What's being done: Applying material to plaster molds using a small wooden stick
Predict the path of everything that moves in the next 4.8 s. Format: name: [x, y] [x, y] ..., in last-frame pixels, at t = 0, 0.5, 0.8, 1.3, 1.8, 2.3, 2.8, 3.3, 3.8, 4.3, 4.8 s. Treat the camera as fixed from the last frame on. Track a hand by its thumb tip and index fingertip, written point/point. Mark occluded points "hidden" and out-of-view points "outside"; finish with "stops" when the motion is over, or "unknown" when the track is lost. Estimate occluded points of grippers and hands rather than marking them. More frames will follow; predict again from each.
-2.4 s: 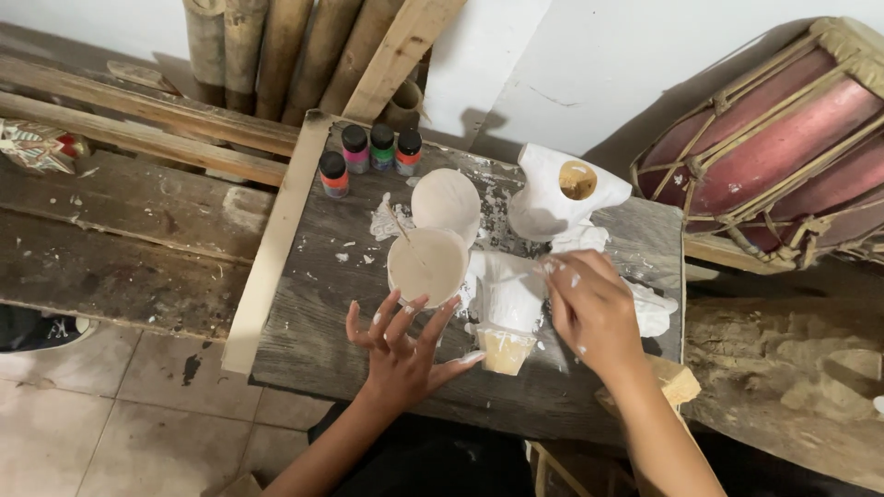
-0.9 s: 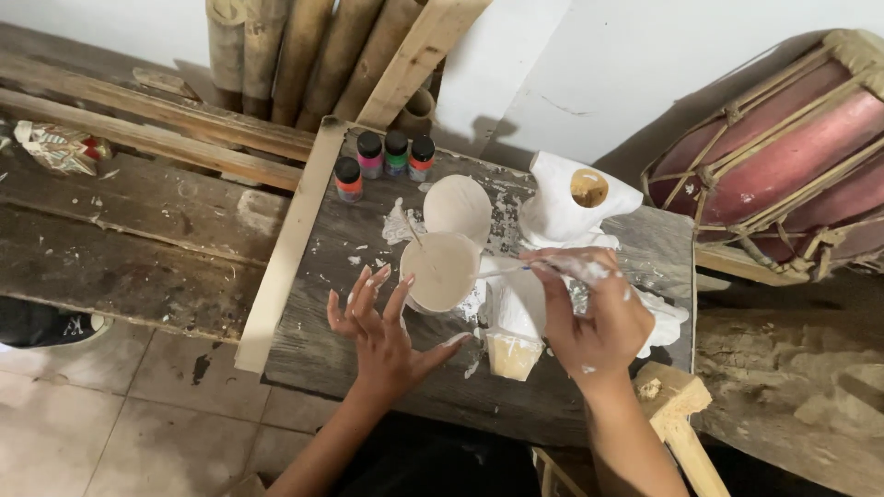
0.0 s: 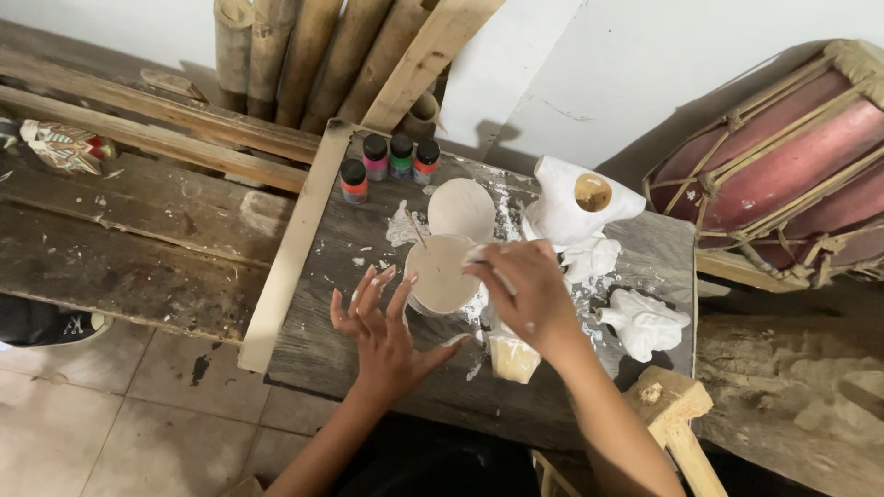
thin white-coated brush stick: [496, 273] [527, 253] [534, 253] [574, 260] [542, 257] [544, 277] [552, 267] [539, 262] [536, 265] [525, 251] [540, 284]
right hand: [471, 270]/[469, 274] [565, 236]/[568, 237] [579, 235]/[581, 235] [620, 250]/[625, 254] [566, 254]/[576, 265] [552, 279]/[559, 298] [541, 266]/[548, 283] [537, 264]/[544, 283] [538, 265]/[546, 285] [530, 251]/[540, 268] [541, 288]/[547, 303]

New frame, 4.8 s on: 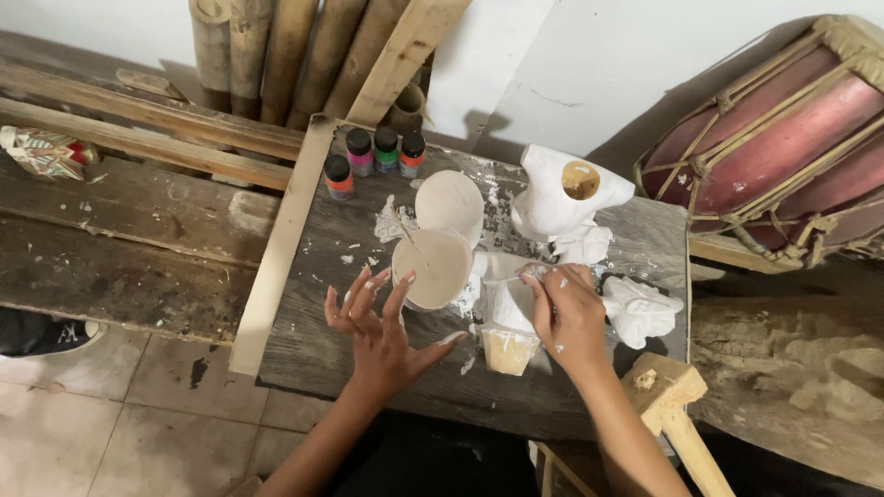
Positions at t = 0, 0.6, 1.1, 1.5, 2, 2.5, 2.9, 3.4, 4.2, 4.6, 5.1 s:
thin white-coated brush stick: [529, 273] [573, 287] [448, 280] [481, 264] [510, 266] [633, 296] [609, 298] [597, 325] [596, 320] [595, 321] [602, 313]
left hand: [462, 331]/[409, 277] [457, 323]/[391, 270] [449, 312]/[384, 268] [445, 318]/[379, 269] [446, 322]/[383, 276] [459, 332]/[397, 296] [487, 369]/[465, 338] [513, 360]/[520, 339] [512, 358]/[514, 330] stops
right hand: [530, 277]/[537, 292] [610, 291]/[612, 291] [436, 291]/[437, 292] [513, 257]/[505, 257] [566, 254]/[567, 256] [692, 302]/[683, 311] [644, 316]/[640, 333] [621, 349]/[615, 364] [621, 344]/[618, 381] [623, 346]/[619, 361] [626, 333]/[619, 364]

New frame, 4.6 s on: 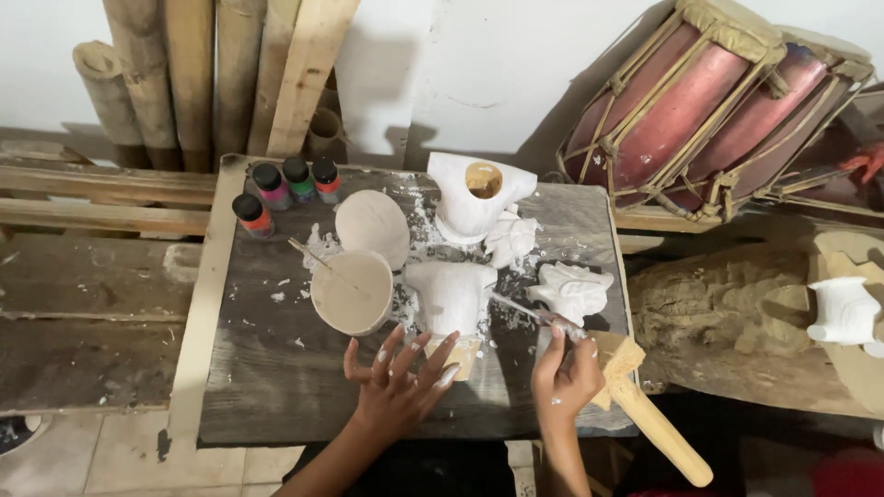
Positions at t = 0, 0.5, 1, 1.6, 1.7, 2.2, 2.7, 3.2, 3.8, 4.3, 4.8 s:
thin white-coated brush stick: [533, 313] [537, 304] [542, 299] [540, 311] [545, 304] [540, 311] [539, 285] [537, 283] [540, 295] [540, 294] [540, 306]
right hand: [561, 332]/[561, 348] [561, 320]/[561, 351] [570, 312]/[567, 329] [571, 328]/[568, 350] [573, 320]/[568, 335] [569, 326]/[568, 356] [564, 299]/[557, 325] [560, 295]/[561, 328] [565, 307]/[565, 342] [568, 307]/[566, 328] [564, 321]/[568, 353]

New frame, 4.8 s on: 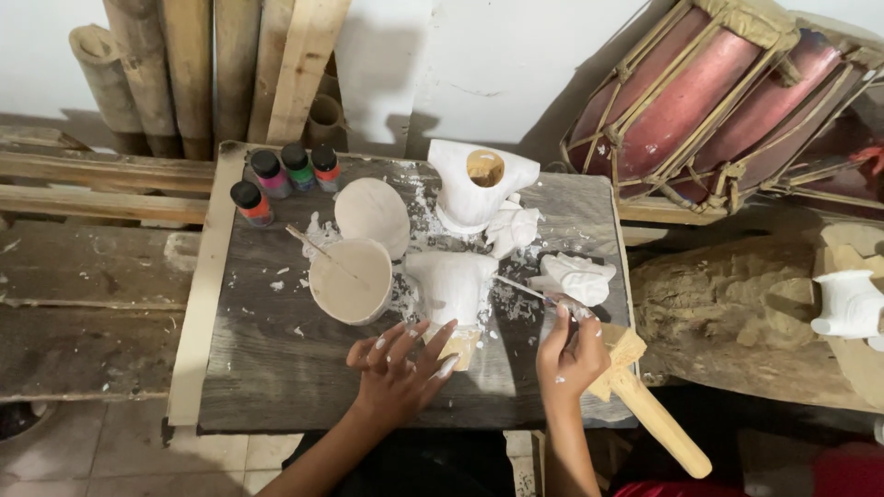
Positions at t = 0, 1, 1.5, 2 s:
thin white-coated brush stick: [540, 295] [536, 297] [525, 283] [524, 273]
right hand: [565, 311]/[568, 342] [557, 309]/[550, 323] [545, 298]/[543, 320] [551, 286]/[546, 302]

